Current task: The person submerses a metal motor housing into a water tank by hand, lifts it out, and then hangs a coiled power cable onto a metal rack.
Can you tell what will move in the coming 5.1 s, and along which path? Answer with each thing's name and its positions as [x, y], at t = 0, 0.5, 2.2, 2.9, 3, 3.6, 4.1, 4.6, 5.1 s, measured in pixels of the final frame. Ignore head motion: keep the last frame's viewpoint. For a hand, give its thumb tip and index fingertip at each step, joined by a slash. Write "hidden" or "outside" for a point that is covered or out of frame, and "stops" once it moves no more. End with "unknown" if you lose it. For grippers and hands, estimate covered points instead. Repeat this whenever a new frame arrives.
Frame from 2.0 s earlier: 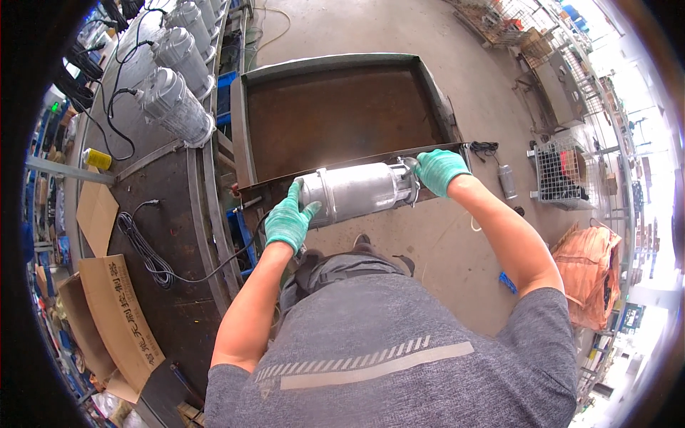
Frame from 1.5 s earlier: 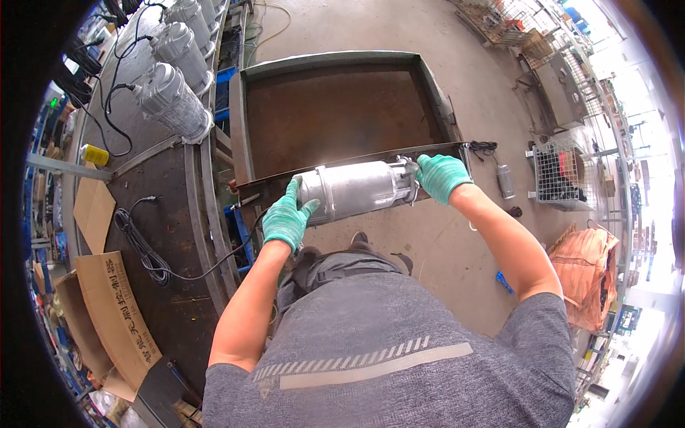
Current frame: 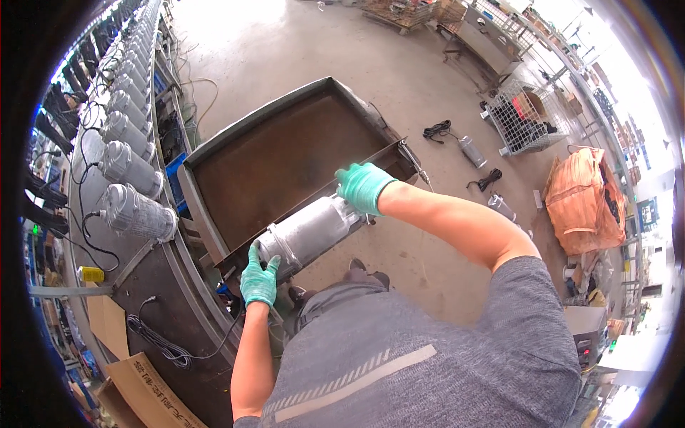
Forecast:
metal air nozzle with clear hose: [413, 159] [413, 159] [413, 159] [413, 159] [413, 159] [413, 159] [404, 160] [358, 184] [345, 189]
right hand: [347, 199]/[347, 189] [353, 203]/[346, 199] [346, 204]/[348, 193] [334, 196]/[329, 183] [336, 190]/[335, 179] [380, 183]/[384, 166] [400, 157]/[407, 144] [357, 185]/[356, 177] [347, 193]/[344, 189]

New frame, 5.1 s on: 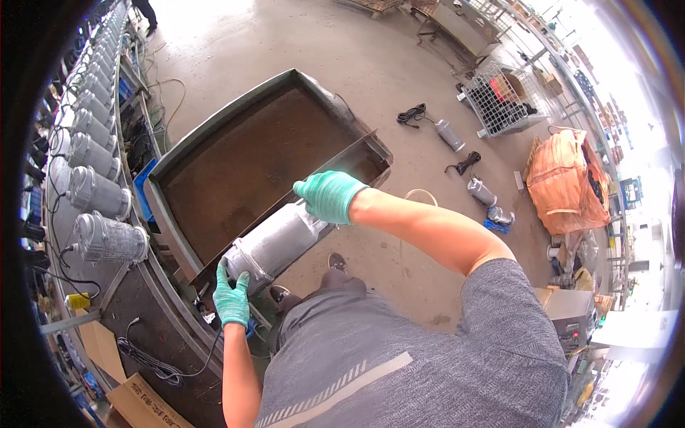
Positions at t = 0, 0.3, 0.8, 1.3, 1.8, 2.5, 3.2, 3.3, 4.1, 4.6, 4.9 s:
silver metal motor housing: [278, 241] [272, 241] [280, 243] [281, 244] [276, 240] [276, 243] [280, 240] [280, 240] [286, 234] [290, 230] [294, 228]
metal air nozzle with clear hose: [310, 196] [301, 191] [305, 200] [304, 201] [301, 194] [383, 176] [383, 150] stops
small metal tube fitting: [203, 292] [203, 292] [203, 292] [203, 292] [203, 292] [203, 292] [203, 292] [203, 292] [212, 279] [236, 278] [238, 276]
left hand: [246, 276]/[223, 258] [247, 276]/[222, 258] [255, 273]/[230, 258] [256, 273]/[230, 258] [251, 272]/[226, 255] [246, 277]/[222, 260] [250, 270]/[225, 259] [236, 274]/[219, 268] [211, 284]/[208, 285] [229, 272]/[232, 269] [231, 272]/[240, 273]
right hand: [312, 200]/[310, 195] [307, 202]/[307, 191] [322, 205]/[316, 190] [314, 205]/[316, 190] [309, 195]/[313, 186] [354, 160]/[355, 151] [374, 145]/[373, 132] [371, 167]/[357, 145] [318, 190]/[317, 179] [321, 187]/[320, 179] [325, 186]/[323, 177]

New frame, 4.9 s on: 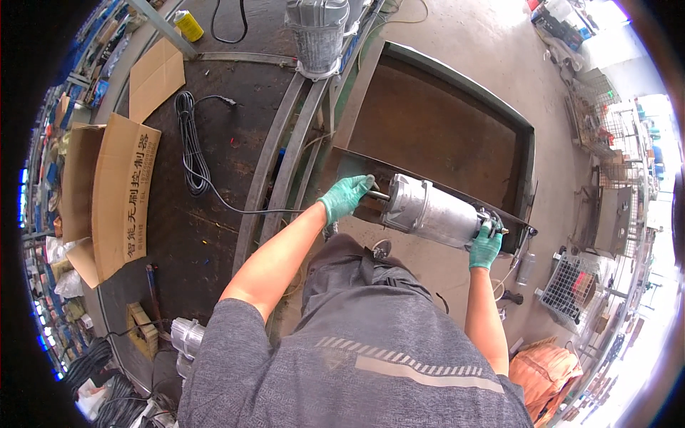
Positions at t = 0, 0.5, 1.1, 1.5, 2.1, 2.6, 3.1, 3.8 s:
left hand: [372, 184]/[371, 191] [364, 200]/[364, 182] [366, 198]/[369, 182] [371, 200]/[373, 184] [365, 187]/[369, 180] [362, 192]/[363, 186] [355, 200]/[352, 183] [360, 177]/[355, 192]
right hand: [486, 220]/[489, 213] [485, 219]/[487, 212] [483, 219]/[486, 212] [485, 222]/[490, 213] [471, 219]/[483, 210] [467, 216]/[479, 211] [473, 218]/[486, 210] [467, 216]/[483, 208]

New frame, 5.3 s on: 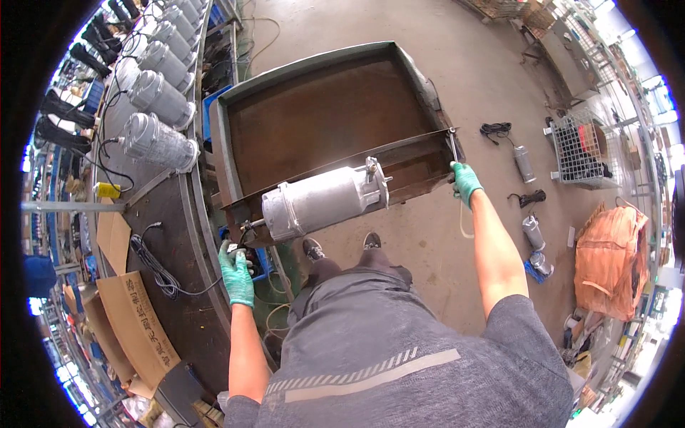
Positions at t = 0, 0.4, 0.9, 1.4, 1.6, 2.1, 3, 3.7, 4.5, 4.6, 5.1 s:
silver metal motor housing: [323, 200] [323, 200] [323, 200] [324, 199] [325, 200] [326, 202] [326, 199] [315, 200] [315, 200] [315, 200] [304, 189]
metal air nozzle with clear hose: [456, 155] [343, 220] [247, 267] [247, 258] [246, 257] [245, 253] [246, 252] [400, 190] [426, 144] stops
small metal tube fitting: [255, 224] [255, 224] [255, 224] [255, 224] [255, 224] [255, 224] [255, 224] [255, 224] [255, 224] [255, 224] [242, 217]
left hand: [239, 252]/[227, 239] [278, 225]/[263, 198] [215, 230]/[226, 232] [239, 217]/[248, 223] [241, 218]/[250, 225] [245, 218]/[253, 226] [241, 218]/[248, 225] [370, 171]/[368, 163] [248, 264]/[240, 257] [250, 263]/[244, 259] [199, 230]/[200, 240]
right hand: [452, 162]/[456, 169] [351, 226]/[350, 214] [390, 193]/[397, 169] [374, 169]/[371, 158] [378, 171]/[371, 162] [381, 174]/[371, 166] [377, 173]/[369, 164] [409, 222]/[411, 207] [422, 166]/[426, 154] [390, 176]/[389, 160] [376, 155]/[365, 154]

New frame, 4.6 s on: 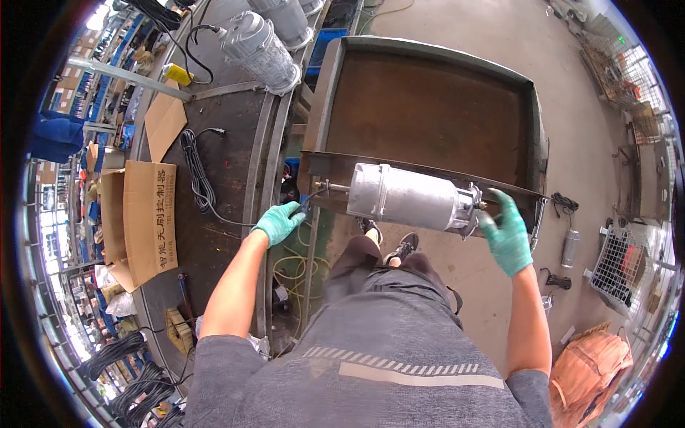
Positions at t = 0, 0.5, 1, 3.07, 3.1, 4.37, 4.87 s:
silver metal motor housing: [412, 198] [410, 186] [446, 126] [423, 137] stops
coiled black power cable: [197, 172] [205, 166] [223, 155] stops
small metal tube fitting: [336, 187] [331, 179] [384, 117] [372, 125] stops
left hand: [302, 215]/[296, 208] [273, 166]/[269, 176] [360, 123]/[355, 129] [343, 135]/[341, 133] stops
right hand: [485, 215]/[490, 198] [489, 194]/[481, 186] [502, 127]/[496, 123] [490, 142]/[493, 138] [498, 145]/[501, 142] [523, 162]/[524, 173] [523, 162]/[524, 173]

